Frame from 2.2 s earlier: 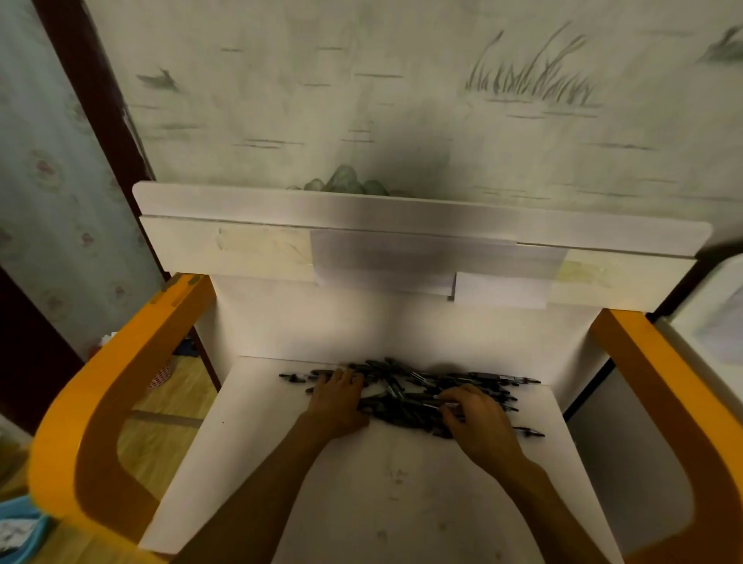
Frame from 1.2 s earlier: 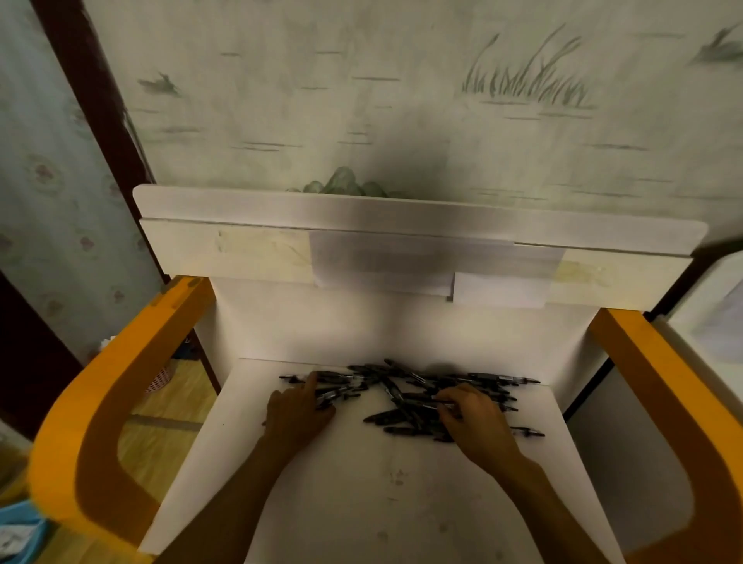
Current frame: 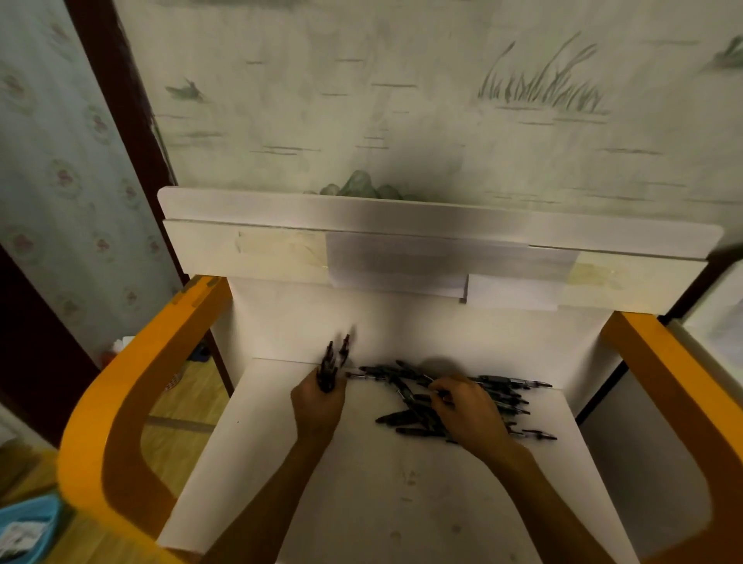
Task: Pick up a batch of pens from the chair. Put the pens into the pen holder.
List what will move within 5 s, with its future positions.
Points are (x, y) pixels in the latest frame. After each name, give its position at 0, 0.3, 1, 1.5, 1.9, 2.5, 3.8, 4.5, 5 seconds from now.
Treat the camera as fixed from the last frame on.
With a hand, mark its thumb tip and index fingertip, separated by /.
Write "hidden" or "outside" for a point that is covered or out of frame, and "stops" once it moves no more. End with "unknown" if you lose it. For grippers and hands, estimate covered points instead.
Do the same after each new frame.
bunch of black pens: (331, 366) (335, 380) (360, 359) (537, 379) outside outside outside outside outside
left hand: (342, 378)/(337, 377) (351, 379)/(341, 371) (381, 379)/(368, 358) (560, 395)/(551, 401) outside outside outside outside outside
right hand: (432, 392)/(428, 391) (438, 402)/(432, 398) (449, 388)/(444, 376) (617, 424)/(610, 400) outside outside outside outside outside

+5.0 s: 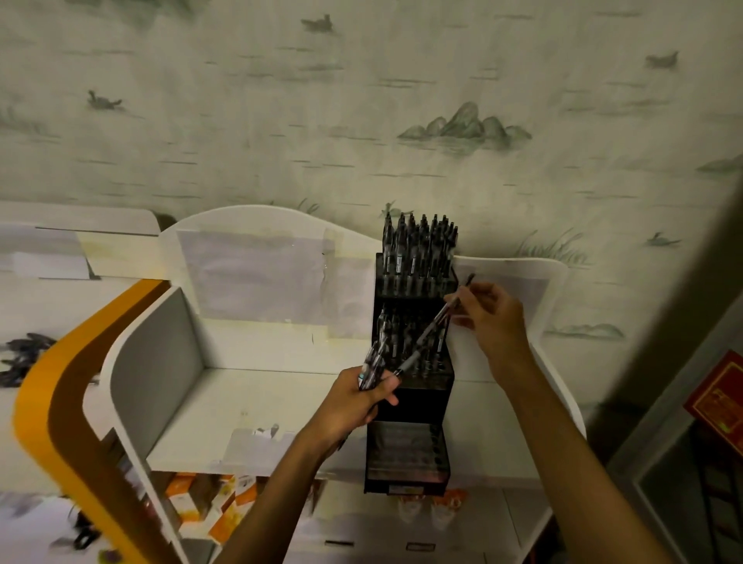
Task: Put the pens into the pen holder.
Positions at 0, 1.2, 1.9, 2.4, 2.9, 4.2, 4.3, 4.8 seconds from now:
bunch of black pens: (373, 367) (346, 348) (359, 360) (353, 359) (325, 380) (317, 354) stops
black pen: (434, 324) (442, 345) hidden hidden hidden hidden hidden hidden
black pen: hidden hidden (371, 347) (366, 348) (388, 328) (387, 350) (387, 352) hidden
left hand: (393, 377)/(394, 383) (366, 350)/(367, 372) (380, 365)/(382, 371) (374, 365)/(375, 375) (346, 373)/(347, 385) (332, 355)/(335, 372) (336, 355)/(339, 366) (348, 361)/(347, 359)
right hand: (461, 289)/(461, 290) (444, 334)/(446, 333) (373, 330)/(373, 339) (371, 332)/(367, 342) (425, 291)/(420, 295) (385, 336)/(388, 346) (384, 343)/(387, 350) (362, 347)/(361, 340)

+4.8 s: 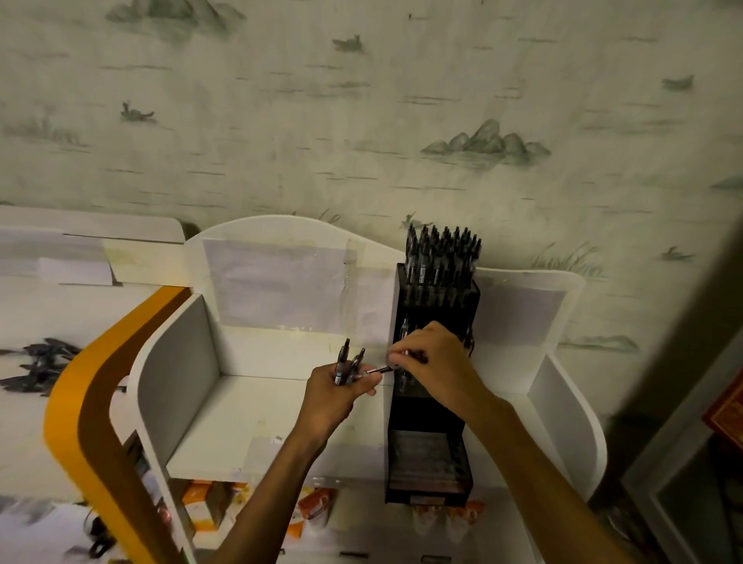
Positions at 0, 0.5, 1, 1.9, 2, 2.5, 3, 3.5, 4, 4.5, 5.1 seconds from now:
bunch of black pens: (347, 366) (344, 360) (340, 361) (352, 358) (354, 357) (374, 361) (387, 368) (370, 356) (368, 358) (381, 363) hidden
black pen: (384, 369) (395, 349) (434, 332) (418, 364) (418, 366) hidden hidden hidden hidden hidden hidden
black pen: hidden hidden hidden hidden hidden hidden (409, 360) (450, 334) (436, 346) (438, 365) hidden
left hand: (375, 370)/(374, 368) (364, 364)/(362, 363) (353, 358)/(353, 377) (363, 368)/(370, 380) (365, 366)/(373, 377) (383, 368)/(383, 381) (395, 367)/(408, 383) (372, 364)/(378, 382) (371, 365)/(376, 380) (386, 368)/(389, 382) (417, 361)/(418, 374)
right hand: (390, 356)/(388, 349) (420, 358)/(409, 352) (432, 342)/(435, 338) (417, 364)/(419, 366) (417, 368)/(419, 371) (419, 360)/(418, 361) (420, 345)/(416, 347) (455, 322)/(454, 318) (434, 337)/(434, 331) (437, 357)/(436, 356) (424, 350)/(421, 351)

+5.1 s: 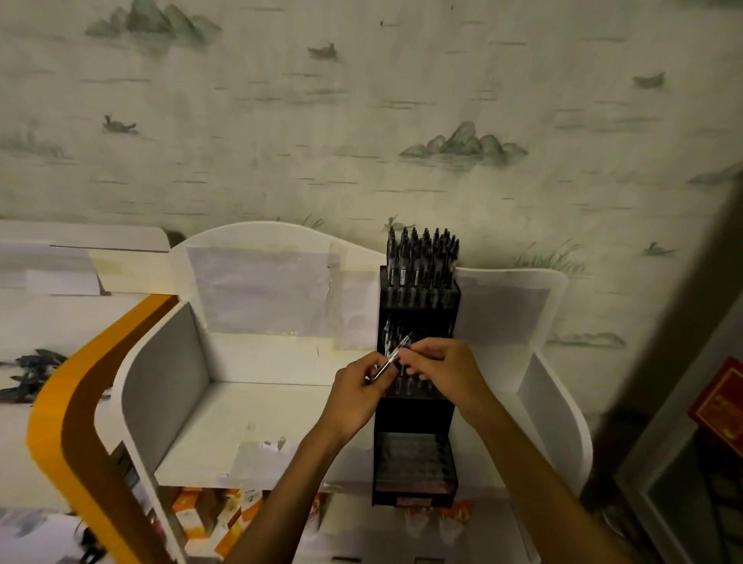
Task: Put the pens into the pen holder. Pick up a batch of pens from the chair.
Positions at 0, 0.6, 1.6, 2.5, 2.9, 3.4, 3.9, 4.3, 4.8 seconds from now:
black pen: (391, 358) (425, 338) (431, 364) hidden hidden hidden hidden hidden hidden
left hand: (396, 362)/(397, 376) (390, 374)/(386, 369) (379, 388)/(377, 374) (238, 415)/(236, 395) (13, 483)/(31, 452) outside outside outside (17, 378)/(30, 369)
right hand: (402, 351)/(400, 352) (438, 321)/(437, 321) (428, 355)/(432, 368) (271, 415)/(269, 397) (76, 463)/(78, 446) outside outside (13, 402)/(22, 389) (38, 390)/(47, 382)

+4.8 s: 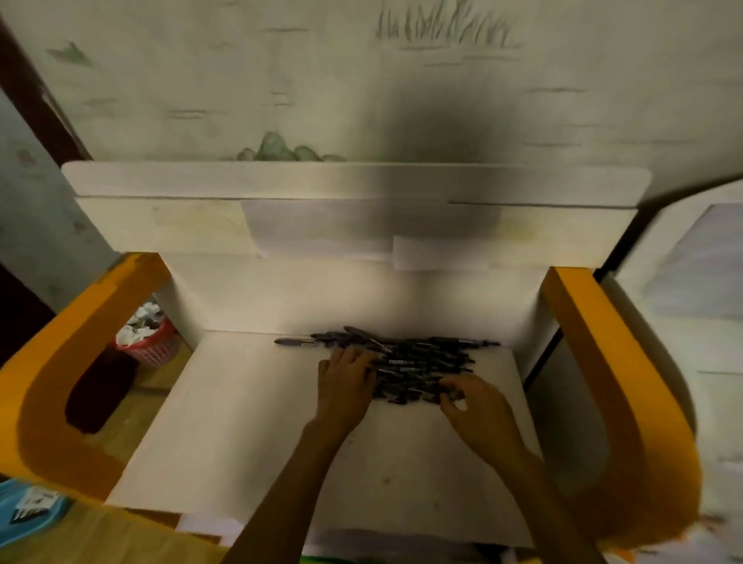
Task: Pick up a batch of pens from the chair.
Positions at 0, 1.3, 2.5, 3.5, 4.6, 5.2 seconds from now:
bunch of black pens: (369, 372) (355, 364) (398, 398) (350, 385) (338, 351) (488, 333)
left hand: (372, 370)/(376, 358) (361, 356)/(347, 363) (408, 407)/(404, 389) (360, 387)/(359, 383) (365, 363)/(360, 376) (524, 369)/(516, 371)
right hand: (439, 395)/(436, 383) (434, 383)/(434, 372) (450, 388)/(447, 379) (438, 397)/(434, 386) (410, 369)/(406, 358) (590, 390)/(583, 366)

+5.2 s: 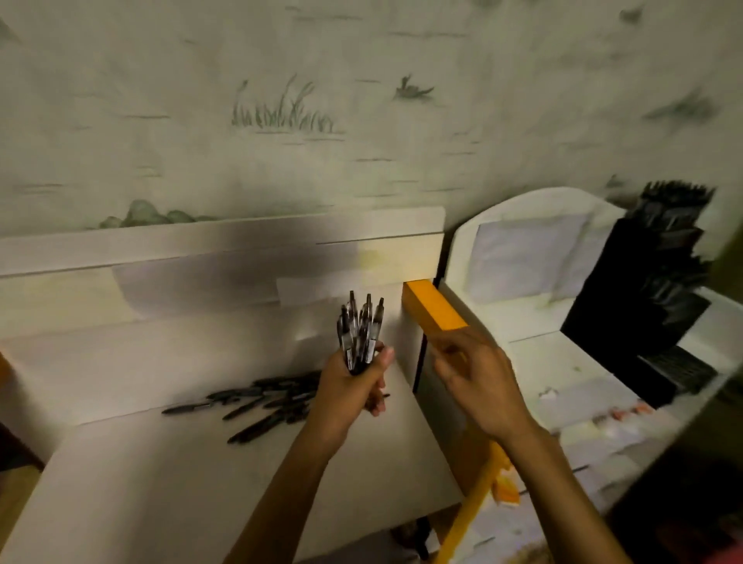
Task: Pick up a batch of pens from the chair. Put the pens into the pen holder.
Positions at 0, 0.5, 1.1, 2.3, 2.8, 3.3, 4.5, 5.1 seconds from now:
bunch of black pens: (360, 333) (613, 368) (710, 370) (700, 321) (724, 309) (693, 301) (686, 295) (706, 297)
black pen: hidden hidden hidden hidden (732, 304) (740, 267) (712, 280) hidden
left hand: (389, 351)/(386, 356) (657, 394)/(643, 407) outside/(726, 382) (724, 336)/(712, 334) (733, 309)/outside (703, 303)/(707, 318) (700, 298)/(698, 311) (725, 296)/(718, 307)
right hand: (433, 354)/(427, 339) (736, 429)/(718, 411) outside (732, 319)/(724, 318) (733, 300)/(724, 303) outside (709, 277)/(708, 283) (726, 287)/(719, 289)

